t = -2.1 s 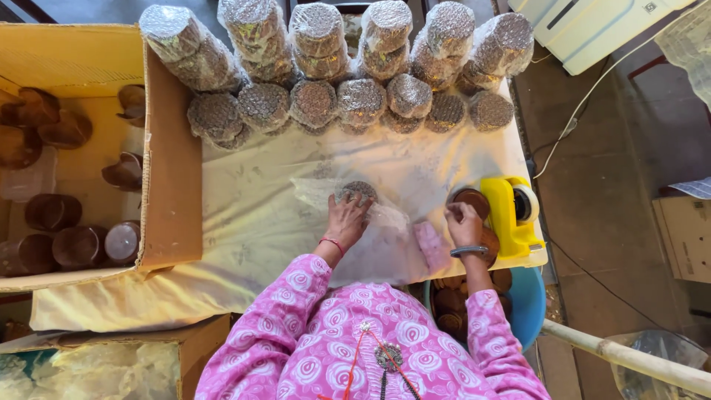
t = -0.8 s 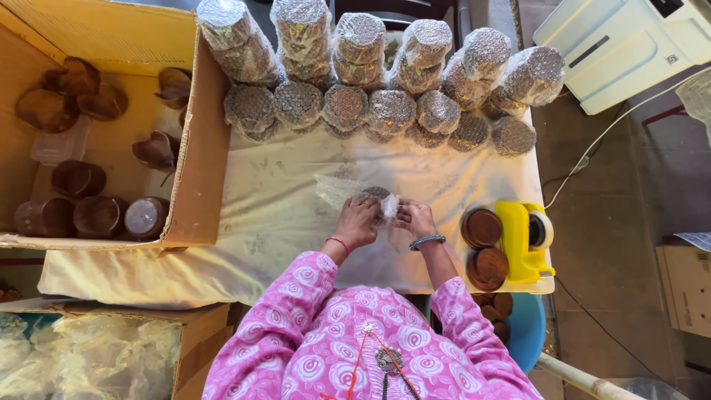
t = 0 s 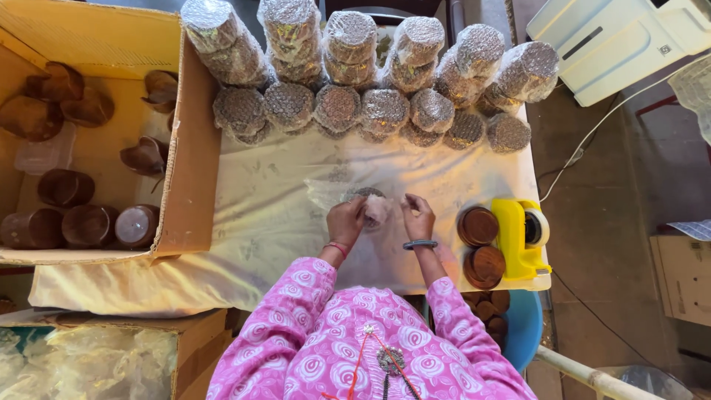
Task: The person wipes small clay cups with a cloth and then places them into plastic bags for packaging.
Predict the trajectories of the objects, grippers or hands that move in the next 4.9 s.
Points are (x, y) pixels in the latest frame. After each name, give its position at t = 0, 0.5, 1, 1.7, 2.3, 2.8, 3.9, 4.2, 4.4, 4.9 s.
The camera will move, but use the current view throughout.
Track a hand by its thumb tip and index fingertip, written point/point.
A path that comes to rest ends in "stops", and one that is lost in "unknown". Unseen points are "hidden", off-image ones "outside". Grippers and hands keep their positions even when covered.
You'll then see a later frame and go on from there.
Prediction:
left hand: (366, 207)/(365, 199) (363, 213)/(370, 198) (364, 214)/(370, 198) (340, 195)/(341, 176) (345, 205)/(353, 204) (331, 207)/(305, 183) (359, 203)/(354, 186) (361, 207)/(355, 179) (368, 211)/(357, 179) (380, 237)/(374, 200)
right hand: (401, 200)/(404, 194) (376, 200)/(386, 189) (385, 217)/(393, 197) (368, 219)/(364, 206) (365, 216)/(355, 195) (366, 215)/(352, 201) (364, 213)/(357, 202) (367, 208)/(376, 193) (371, 206)/(375, 191) (377, 201)/(376, 195)

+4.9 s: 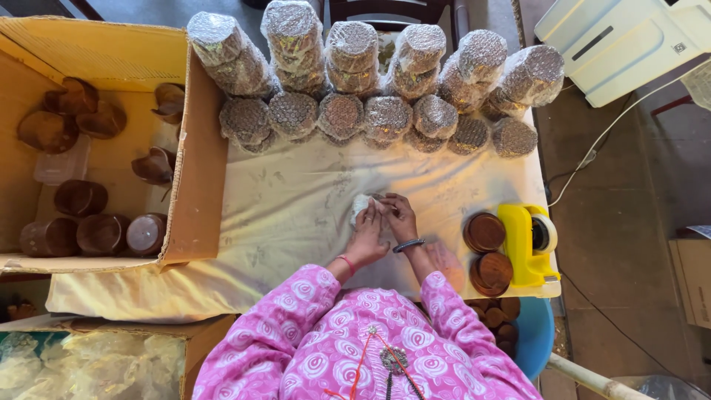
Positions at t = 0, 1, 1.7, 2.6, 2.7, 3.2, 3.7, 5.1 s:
left hand: (386, 242)/(379, 205) (383, 223)/(370, 193) (377, 228)/(384, 211) (376, 231)/(380, 220) (377, 230)/(382, 217) (378, 227)/(379, 217) (376, 230)/(382, 215) (353, 226)/(359, 200)
right hand: (382, 206)/(381, 200) (386, 206)/(388, 200) (383, 201)/(387, 196) (365, 199)/(379, 196) (363, 199)/(378, 198) (372, 191)/(376, 194) (390, 222)/(387, 210) (386, 202)/(386, 197)

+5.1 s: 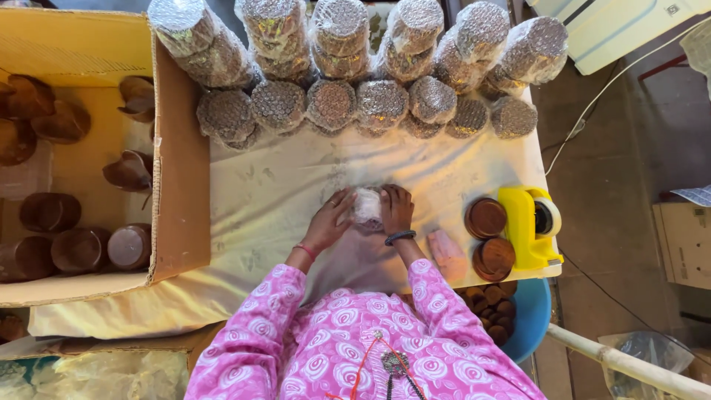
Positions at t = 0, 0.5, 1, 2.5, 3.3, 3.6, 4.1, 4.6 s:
left hand: (351, 220)/(356, 193) (358, 223)/(363, 201) (368, 225)/(371, 193) (373, 216)/(374, 190) (380, 213)/(381, 187) stops
right hand: (384, 192)/(383, 186) (382, 193)/(381, 187) (380, 194)/(379, 188) (413, 246)/(413, 235) (538, 245)/(537, 243) (540, 244)/(542, 245) (555, 259)/(553, 261) (540, 265)/(537, 266)

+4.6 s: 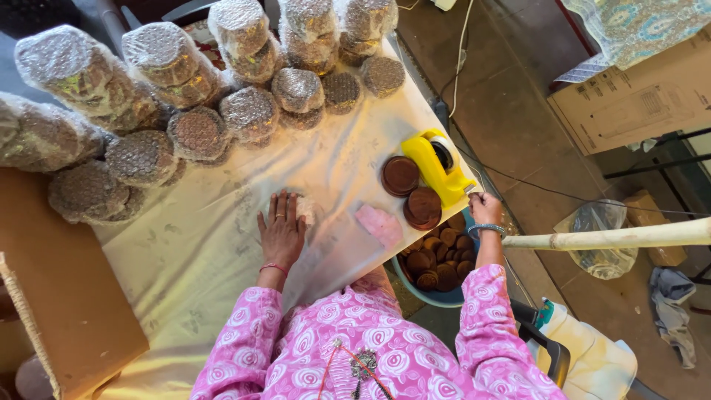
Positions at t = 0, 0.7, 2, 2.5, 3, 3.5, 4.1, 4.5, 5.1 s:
left hand: (303, 217)/(293, 193) (306, 217)/(296, 194) (307, 216)/(297, 193) (306, 215)/(296, 193) (307, 213)/(298, 192) (308, 215)/(296, 190) (322, 227)/(301, 190) (306, 211)/(282, 185) (259, 219)/(289, 206)
right hand: (470, 193)/(468, 196) (387, 210)/(389, 215) (319, 205)/(323, 203) (324, 207)/(324, 207) (329, 205)/(332, 203) (307, 199)/(316, 179) (336, 197)/(333, 193) (336, 203)/(332, 201) (327, 210)/(325, 208)

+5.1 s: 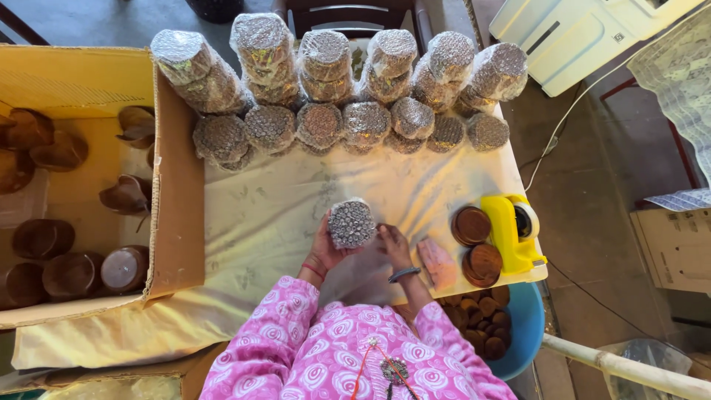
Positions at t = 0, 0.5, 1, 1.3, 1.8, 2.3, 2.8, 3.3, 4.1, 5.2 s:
bubble-wrapped clay cup: (351, 223) (362, 240) (425, 189) (459, 139) (457, 126) (456, 125) (457, 123) (459, 118) stops
pink cloth: (435, 261) (435, 261) (435, 261) (435, 261) (435, 261) (435, 261) (435, 261) (435, 261) (435, 261) (416, 221)
left hand: (326, 210)/(354, 210) (343, 221)/(366, 229) (342, 222)/(354, 230) (347, 223)/(358, 229) (353, 224)/(364, 231) (352, 223)/(364, 229) (351, 220)/(363, 227) (351, 223)/(362, 228) (353, 220)/(365, 225) (363, 255)/(369, 256)
right hand: (382, 228)/(379, 226) (368, 248)/(368, 240) (433, 200)/(437, 202) (466, 146)/(466, 151) (458, 129)/(456, 136) (457, 129)/(456, 142) (440, 147)/(478, 119) (444, 139)/(471, 100) (444, 127)/(482, 110) (418, 226)/(420, 208)

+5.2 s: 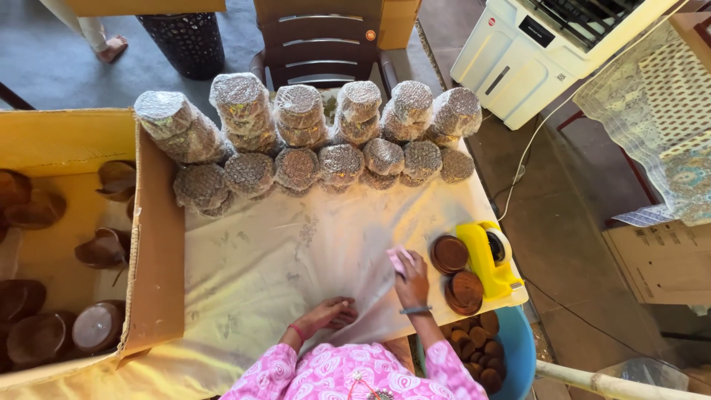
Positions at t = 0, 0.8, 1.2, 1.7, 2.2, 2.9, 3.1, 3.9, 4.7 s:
pink cloth: (399, 262) (383, 257) stops
brown clay cup: (40, 339) (40, 339) (40, 339) (40, 339) (40, 339) (33, 339) (34, 339) (58, 295) (46, 292)
left hand: (346, 302)/(353, 302) (103, 303)/(105, 286) (47, 311)/(43, 304) (41, 302)/(41, 301) (100, 313)/(89, 314) (114, 306)/(98, 310) (111, 302)/(97, 306) (74, 287)/(59, 275) (54, 286)/(40, 266)
right hand: (398, 269)/(398, 251) (376, 269)/(380, 249) stops

